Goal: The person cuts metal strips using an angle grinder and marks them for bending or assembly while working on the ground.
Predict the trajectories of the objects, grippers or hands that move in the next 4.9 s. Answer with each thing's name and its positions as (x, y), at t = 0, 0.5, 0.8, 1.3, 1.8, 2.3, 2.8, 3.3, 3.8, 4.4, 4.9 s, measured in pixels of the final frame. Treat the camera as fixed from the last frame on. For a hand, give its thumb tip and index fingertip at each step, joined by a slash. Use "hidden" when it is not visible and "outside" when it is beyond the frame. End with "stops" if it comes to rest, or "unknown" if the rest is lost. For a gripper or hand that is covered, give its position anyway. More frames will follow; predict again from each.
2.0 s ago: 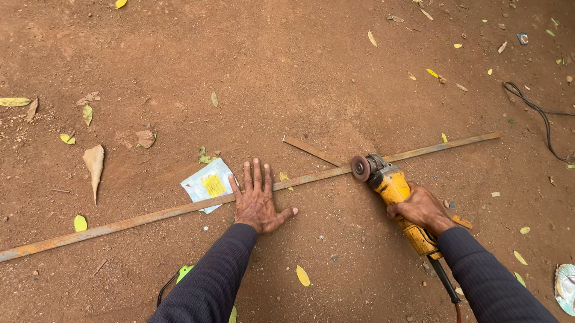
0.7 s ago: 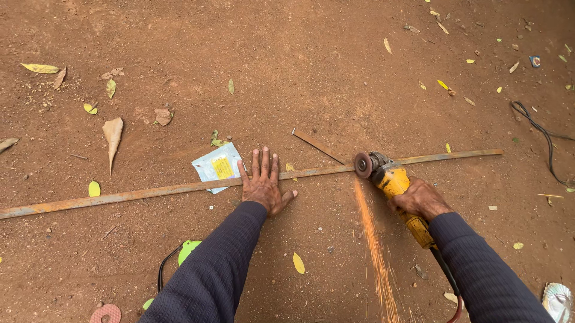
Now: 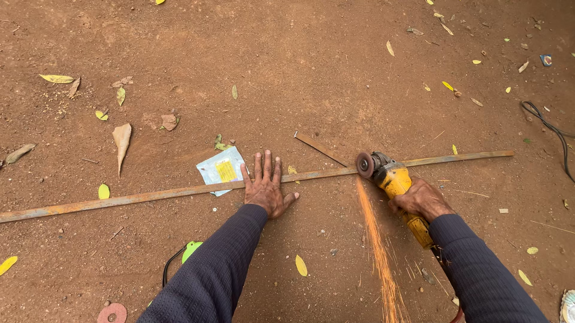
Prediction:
right hand: (395, 207)/(407, 190) (397, 207)/(407, 193) (398, 203)/(409, 197) (394, 207)/(404, 196) (397, 207)/(406, 191) (399, 206)/(407, 200) (396, 201)/(406, 196) (395, 202)/(407, 199) (394, 197)/(407, 194) (397, 205)/(408, 203) (398, 211)/(409, 207)

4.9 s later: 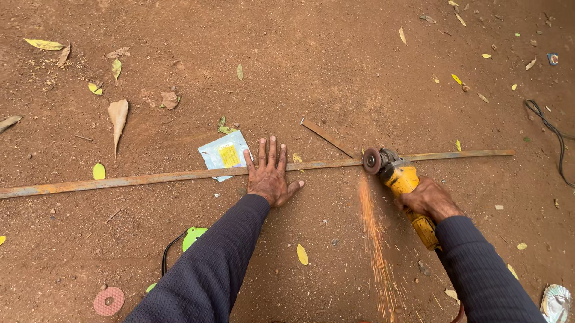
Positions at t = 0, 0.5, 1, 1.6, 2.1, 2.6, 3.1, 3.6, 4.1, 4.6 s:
yellow angle grinder: (406, 186) (405, 184) (404, 178) (406, 185) (405, 190) (403, 187) (411, 176) (403, 177) (401, 175) (403, 185)
right hand: (401, 204)/(412, 200) (399, 203)/(409, 198) (399, 197)/(411, 194) (398, 203)/(413, 197) (399, 206)/(413, 209) (401, 208)/(408, 195) (406, 194)/(416, 185) (400, 194)/(409, 189) (396, 192)/(405, 191) (398, 203)/(406, 202)

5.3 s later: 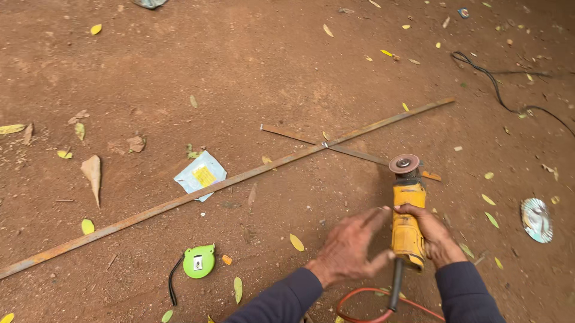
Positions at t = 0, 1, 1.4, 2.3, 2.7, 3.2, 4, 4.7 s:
yellow angle grinder: (409, 208) (432, 251) (415, 248) (446, 268) (457, 268) stops
rusty flat metal strip section: (391, 120) (391, 120) (391, 120) (391, 120) (391, 120) (397, 122) (399, 112) (405, 123)
left hand: (387, 256)/(381, 209) (403, 306)/(412, 270) (407, 307)/(406, 269) (296, 169)/(269, 143) (295, 154)/(263, 131) (303, 164)/(267, 130) (300, 172)/(270, 135) (299, 169)/(272, 136)
right hand: (397, 207)/(394, 209) (440, 257)/(431, 249) (412, 255)/(414, 253) (439, 248)/(454, 255) (388, 136)/(399, 133) (377, 118)/(384, 119) (416, 87)/(397, 100) (442, 82)/(420, 103)

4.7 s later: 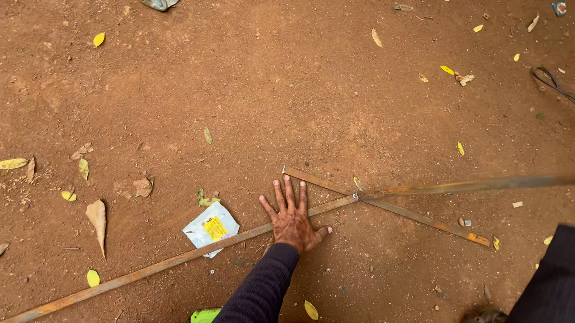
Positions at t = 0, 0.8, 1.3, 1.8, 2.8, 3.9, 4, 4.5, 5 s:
rusty flat metal strip section: (476, 185) (454, 179) (442, 142) (446, 153) (470, 229) (338, 318) (298, 307) (244, 223) (245, 211)
left hand: (331, 230)/(302, 181) (330, 233)/(300, 183) (331, 225)/(300, 183) (336, 215)/(301, 176) (335, 206)/(306, 170) outside outside/(286, 321) (239, 249)/(223, 230) (241, 226)/(234, 211)
right hand: (557, 168)/(510, 180) (495, 161)/(465, 169) (497, 114)/(487, 105) (513, 116)/(497, 117) (513, 212)/(503, 220) outside outside outside/(323, 321) outside

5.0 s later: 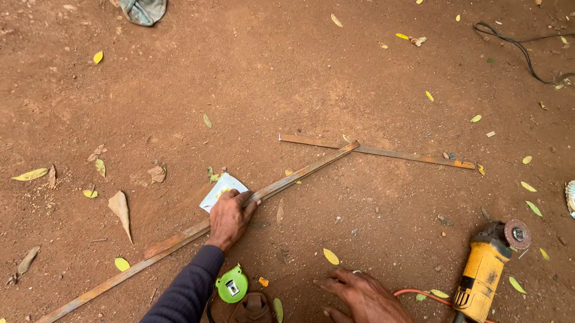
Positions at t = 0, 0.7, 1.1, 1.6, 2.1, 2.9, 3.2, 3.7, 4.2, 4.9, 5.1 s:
yellow angle grinder: (484, 267) (484, 267) (484, 267) (481, 275) (496, 230) (477, 205) (479, 209) (431, 183) (389, 179) (384, 168) (384, 173)
left hand: (258, 203)/(249, 194) (245, 196)/(246, 192) (271, 185)/(271, 180) (359, 212)/(348, 202) (450, 257)/(446, 248) (437, 255)/(438, 241) (428, 249)/(429, 231) (267, 158)/(246, 148) (278, 150)/(252, 141) (280, 149)/(251, 141) (278, 151)/(247, 143)
right hand: (328, 315)/(321, 282) (308, 304)/(289, 279) (377, 218)/(383, 212) (458, 237)/(476, 235) (476, 207)/(506, 190) (478, 199)/(462, 192) (474, 200)/(464, 198) (418, 191)/(428, 177) (374, 180)/(384, 166) (368, 170)/(375, 159) (366, 175)/(376, 163)

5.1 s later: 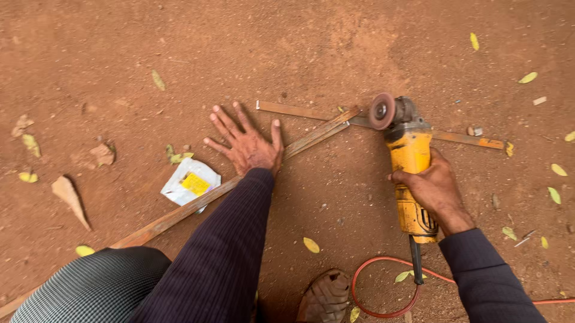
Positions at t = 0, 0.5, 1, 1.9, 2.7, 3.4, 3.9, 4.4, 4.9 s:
left hand: (276, 121)/(232, 103) (281, 120)/(235, 101) (281, 123)/(237, 104) (280, 122)/(241, 105) (279, 122)/(243, 107) stops
right hand: (392, 178)/(407, 158) (392, 178)/(410, 155) (394, 180)/(415, 159) (397, 177)/(416, 156) (397, 179)/(419, 158) (398, 176)/(418, 158) (404, 173)/(423, 153) (407, 172)/(426, 152) (404, 176)/(421, 156)

